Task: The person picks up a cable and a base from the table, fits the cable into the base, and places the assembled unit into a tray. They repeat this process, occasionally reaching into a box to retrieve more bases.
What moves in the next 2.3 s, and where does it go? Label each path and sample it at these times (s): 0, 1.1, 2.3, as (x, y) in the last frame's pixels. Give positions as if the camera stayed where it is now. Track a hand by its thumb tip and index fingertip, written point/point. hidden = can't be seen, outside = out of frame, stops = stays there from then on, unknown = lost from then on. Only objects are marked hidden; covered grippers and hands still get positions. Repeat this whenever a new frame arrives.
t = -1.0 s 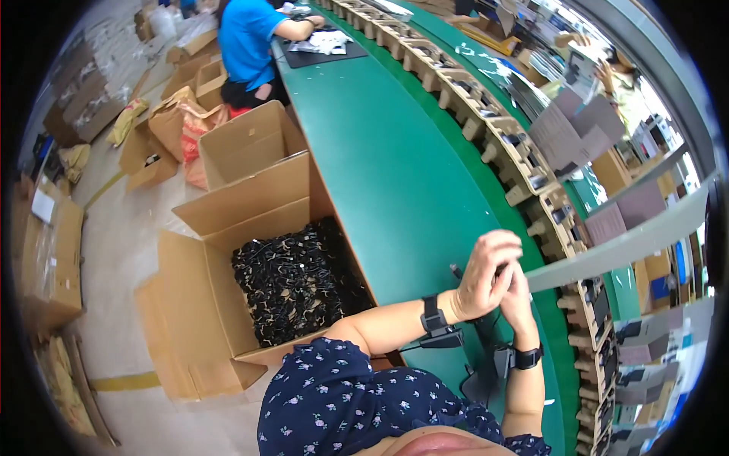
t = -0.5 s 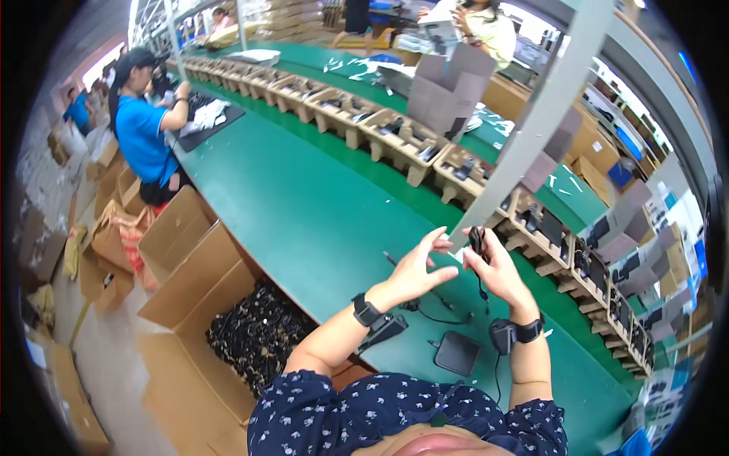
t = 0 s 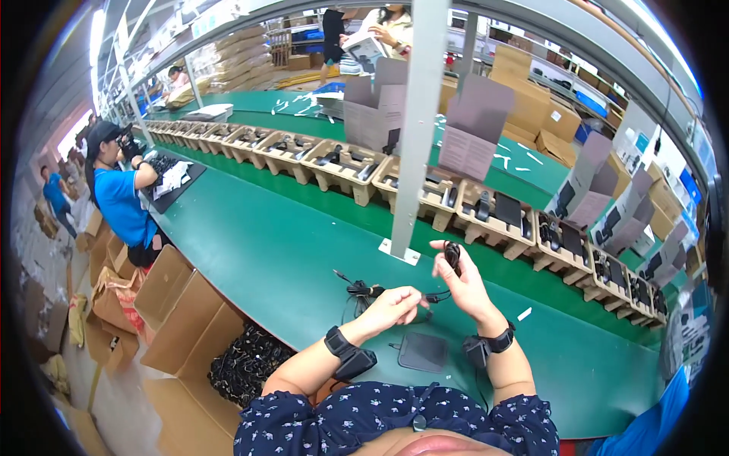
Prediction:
coiled black cable: (452, 258) (450, 265) (391, 297)
left hand: (422, 297)/(426, 304) (403, 280)/(401, 265) (386, 285)/(387, 287)
right hand: (442, 258)/(439, 243) (461, 268)/(463, 263) (396, 306)/(399, 287)

